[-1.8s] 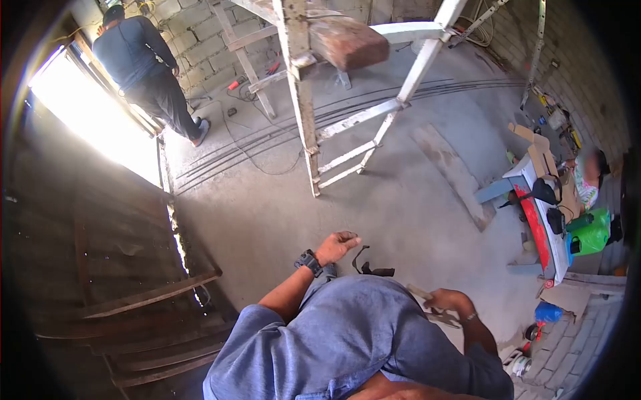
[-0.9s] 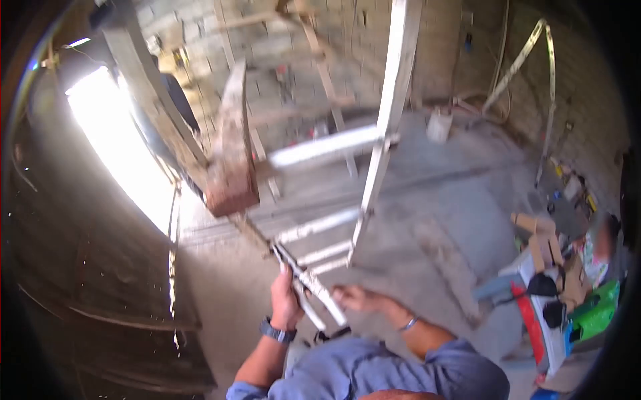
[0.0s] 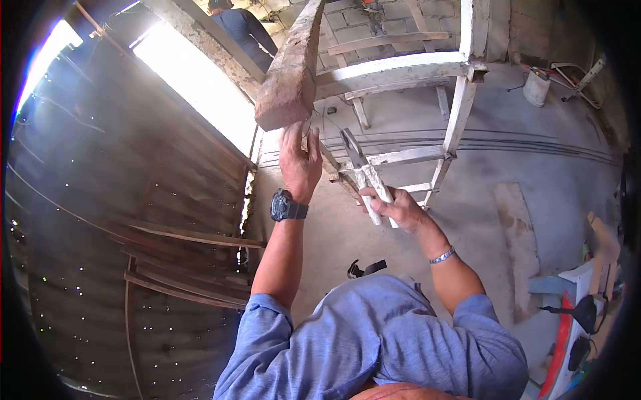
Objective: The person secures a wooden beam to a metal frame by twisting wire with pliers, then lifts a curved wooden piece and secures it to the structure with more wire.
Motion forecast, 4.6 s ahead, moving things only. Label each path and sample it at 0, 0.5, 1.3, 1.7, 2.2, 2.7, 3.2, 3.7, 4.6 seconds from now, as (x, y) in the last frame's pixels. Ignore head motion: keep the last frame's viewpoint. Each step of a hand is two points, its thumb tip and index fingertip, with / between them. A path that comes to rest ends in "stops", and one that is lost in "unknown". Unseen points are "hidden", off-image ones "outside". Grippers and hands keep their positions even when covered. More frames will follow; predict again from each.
white-handled pliers: (365, 174) (369, 167) (369, 169) (350, 175) (361, 165) (360, 165) (363, 169) (320, 173) (352, 165)
thin piece of tie wire: hidden hidden (319, 118) (315, 120) (322, 119) (322, 119) (325, 128) (331, 107) (322, 110)
left hand: (314, 131)/(303, 120) (301, 128)/(313, 115) (337, 136)/(308, 132) (328, 123)/(312, 121) (317, 122)/(322, 127) (317, 122)/(323, 128) (320, 129)/(323, 126) (334, 118)/(339, 111) (322, 113)/(329, 112)
right hand: (371, 203)/(362, 193) (385, 195)/(367, 188) (379, 192)/(368, 187) (358, 201)/(352, 193) (369, 198)/(367, 181) (371, 198)/(377, 187) (383, 204)/(390, 201) (328, 203)/(338, 201) (367, 179)/(367, 169)

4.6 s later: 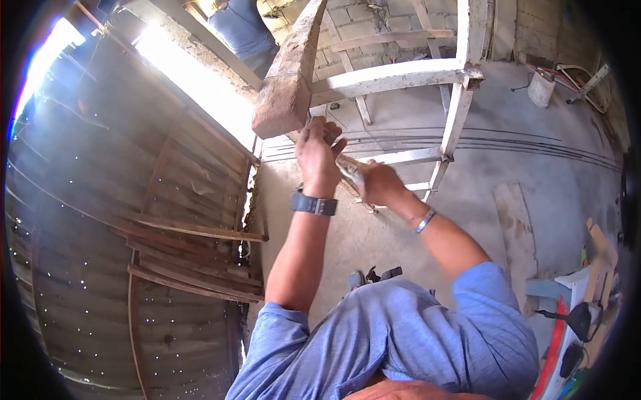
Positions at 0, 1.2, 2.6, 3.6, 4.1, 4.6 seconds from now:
white-handled pliers: (349, 168) (353, 167) (362, 167) (402, 251) (387, 255) (373, 259)
thin piece of tie wire: (319, 116) (334, 116) (314, 103) hidden hidden hidden
left hand: (318, 120)/(325, 118) (342, 197)/(347, 198) (268, 87)/(265, 83) (277, 48)/(275, 49) unknown
right hand: (363, 182)/(363, 172) (374, 190)/(377, 183) (378, 192)/(381, 181) (406, 272)/(408, 268) unknown

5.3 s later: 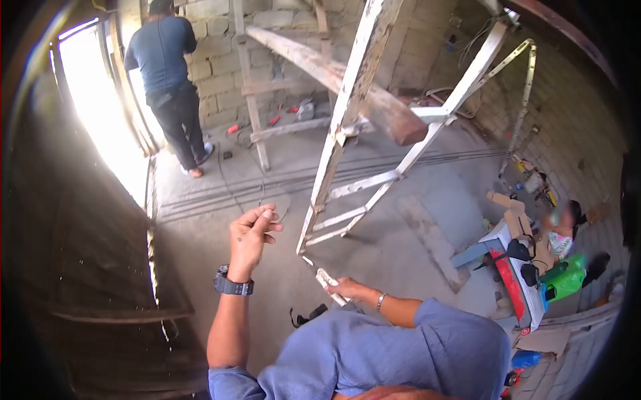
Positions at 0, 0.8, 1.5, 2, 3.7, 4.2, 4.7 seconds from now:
white-handled pliers: (325, 279) hidden hidden (301, 275) hidden hidden hidden
left hand: (273, 212)/(276, 206) (327, 175)/(319, 168) (325, 177)/(316, 169) (276, 204)/(274, 195) unknown
right hand: (325, 289)/(329, 292) (320, 269)/(328, 275) (304, 280)/(313, 286) (296, 289)/(301, 294) unknown

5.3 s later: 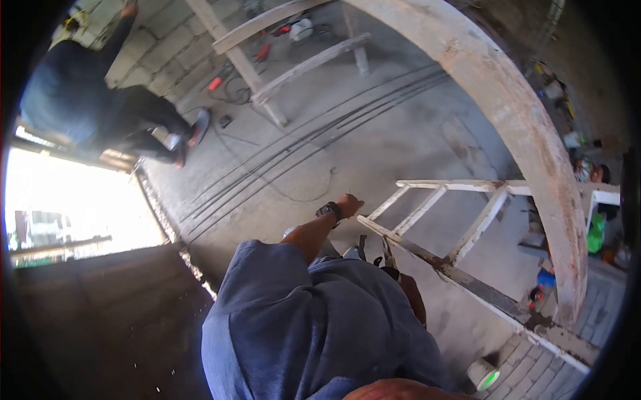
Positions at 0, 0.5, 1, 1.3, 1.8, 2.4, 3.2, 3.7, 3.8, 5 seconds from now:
white-handled pliers: (388, 256) (367, 208) (306, 110) (300, 77) (300, 70) (274, 38) outside outside outside outside
thin piece of tie wire: hidden (261, 228) (202, 152) (196, 106) outside outside hidden hidden hidden hidden
left hand: (361, 215)/(357, 211) (264, 226)/(262, 227) (197, 149)/(200, 146) (194, 96)/(190, 109) outside outside outside outside outside outside
right hand: (385, 275)/(388, 276) (365, 219)/(365, 224) (308, 122)/(306, 131) (300, 87)/(301, 95) (297, 83)/(299, 88) (267, 45)/(271, 52) outside/(206, 7) outside/(190, 4) outside/(188, 4) (203, 1)/(211, 1)

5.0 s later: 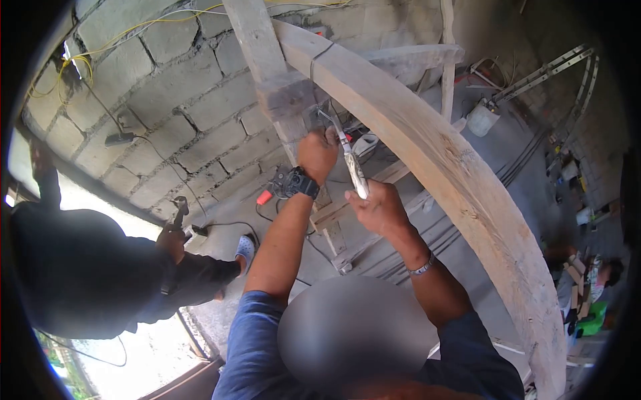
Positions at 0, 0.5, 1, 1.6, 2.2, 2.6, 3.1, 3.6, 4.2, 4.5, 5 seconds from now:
white-handled pliers: (351, 160) (366, 220) (381, 209) (342, 170) (342, 170) (342, 170) (358, 172) (324, 184) (321, 186) (320, 205) (340, 182)
left hand: (333, 128)/(328, 136) (322, 137)/(330, 151) (320, 116)/(325, 117) (320, 121)/(323, 122) (315, 121)/(320, 123) (316, 122)/(322, 121) (316, 125)/(314, 135) (333, 112)/(342, 118) (292, 167)/(299, 175) (349, 143)/(355, 141) (329, 111)/(341, 111)
right hand: (347, 194)/(359, 197) (373, 244)/(377, 245) (384, 228)/(373, 232) (357, 180)/(329, 183) (354, 177)/(329, 184) (352, 174)/(332, 185) (366, 180)/(359, 196) (316, 198)/(311, 203) (314, 209)/(320, 215) (306, 206)/(312, 204) (319, 199)/(323, 194)

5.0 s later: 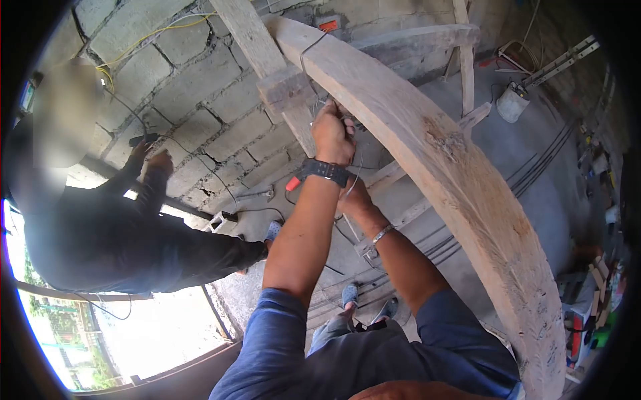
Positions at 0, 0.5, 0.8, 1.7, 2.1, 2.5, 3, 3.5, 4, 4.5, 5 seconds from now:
white-handled pliers: (345, 170) (365, 143) (363, 160) (368, 151) (253, 206) (342, 192) (356, 170) (338, 171) (339, 168) (343, 156) (323, 161)
twisted loop of tie wire: (317, 99) (314, 99) (311, 99) (314, 99) (320, 100) (313, 101) (319, 99) (312, 101) (312, 102) (311, 98) (301, 100)
left hand: (330, 101)/(342, 100) (311, 110)/(317, 117) (309, 114)/(315, 120) (307, 116)/(311, 121) (331, 113)/(336, 114) (321, 123)/(327, 126) (317, 106)/(325, 108) (320, 110)/(325, 109) (323, 117)/(328, 119) (323, 117)/(329, 123) (352, 104)/(355, 99)
right hand: (328, 187)/(333, 182) (386, 161)/(396, 149) (375, 180)/(376, 174) (389, 163)/(395, 182) (312, 247)/(301, 247) (347, 223)/(342, 224) (355, 191)/(345, 184) (338, 191)/(331, 188) (337, 189)/(335, 182) (335, 175)/(337, 179) (316, 173)/(316, 181)

